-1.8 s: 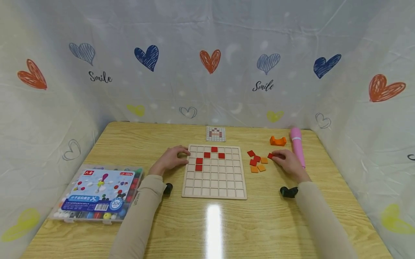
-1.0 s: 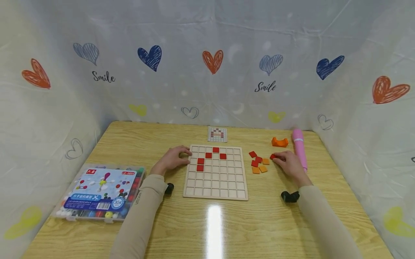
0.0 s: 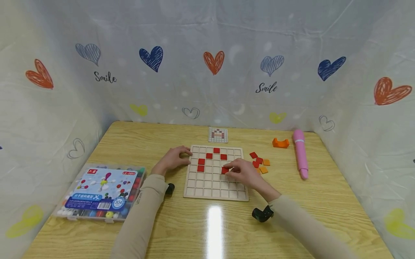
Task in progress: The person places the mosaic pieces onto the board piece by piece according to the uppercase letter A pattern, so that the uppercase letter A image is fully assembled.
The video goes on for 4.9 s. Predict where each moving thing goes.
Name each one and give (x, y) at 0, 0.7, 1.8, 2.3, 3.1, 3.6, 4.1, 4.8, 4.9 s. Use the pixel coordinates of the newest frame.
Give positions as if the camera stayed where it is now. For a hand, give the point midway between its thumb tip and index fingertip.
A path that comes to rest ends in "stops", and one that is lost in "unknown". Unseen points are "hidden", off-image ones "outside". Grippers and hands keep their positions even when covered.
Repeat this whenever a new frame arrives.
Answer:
red square tile: (225, 170) (203, 173) (200, 176) stops
right hand: (224, 171) (201, 173) (198, 176) (201, 175) (261, 155) (266, 155) (260, 158) stops

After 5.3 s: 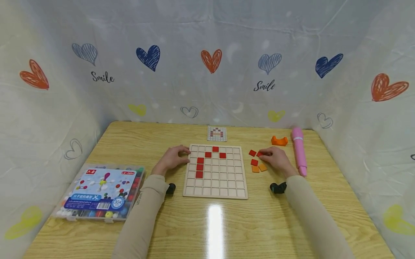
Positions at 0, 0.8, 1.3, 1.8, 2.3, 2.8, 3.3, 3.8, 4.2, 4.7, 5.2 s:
red square tile: (259, 154) (256, 150) (237, 159) (231, 163) stops
right hand: (258, 154) (254, 151) (236, 159) (230, 163) (228, 162) (229, 162) (231, 159) (256, 149) (257, 149) (252, 151) (248, 153)

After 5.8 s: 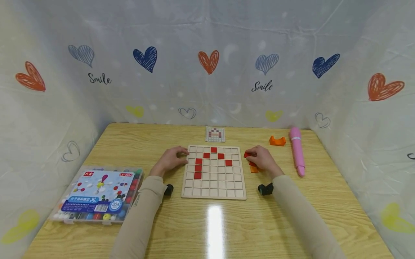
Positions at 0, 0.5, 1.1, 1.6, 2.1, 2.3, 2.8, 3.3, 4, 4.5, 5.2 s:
red square tile: (246, 155) (244, 151) (236, 163) (231, 169) stops
right hand: (245, 155) (243, 152) (235, 162) (231, 169) (228, 170) (228, 170) (228, 170) (228, 170) (244, 163) (250, 163) (256, 162)

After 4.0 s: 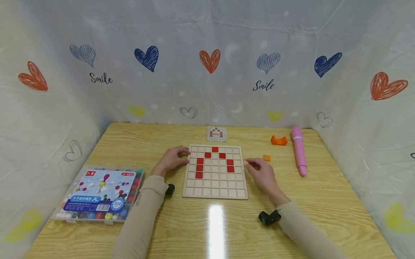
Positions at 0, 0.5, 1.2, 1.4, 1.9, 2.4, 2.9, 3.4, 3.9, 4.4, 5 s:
red square tile: (254, 164) (254, 164) (254, 164) (254, 162) (251, 163) (249, 165) (247, 165) (245, 164) (235, 169) (231, 176) (230, 176)
right hand: (245, 163) (251, 163) (258, 161) (255, 162) (252, 164) (249, 165) (246, 165) (244, 164) (235, 169) (230, 177) (230, 177)

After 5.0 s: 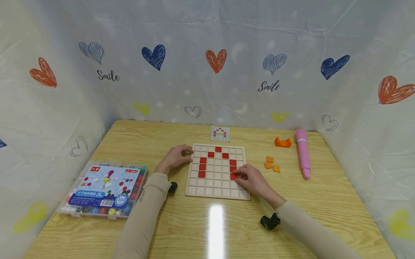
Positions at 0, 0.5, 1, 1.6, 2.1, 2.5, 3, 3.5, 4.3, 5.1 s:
orange square tile: (276, 168) (276, 168) (276, 168) (276, 168) (276, 168) (275, 169) (276, 168) (276, 169) (271, 164) (234, 162)
right hand: (233, 177) (233, 177) (235, 176) (270, 166) (277, 163) (278, 164) (275, 167) (275, 169) (270, 164) (232, 162)

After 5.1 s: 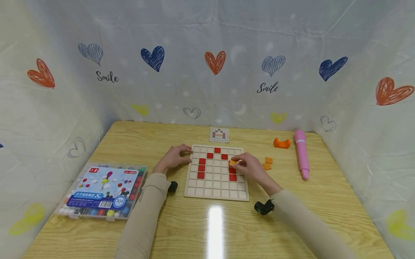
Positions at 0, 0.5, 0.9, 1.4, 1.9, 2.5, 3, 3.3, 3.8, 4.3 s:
orange square tile: (233, 163) (214, 168) (209, 169) stops
right hand: (231, 163) (213, 168) (209, 168) (209, 169) (227, 165) (272, 171) (268, 166) stops

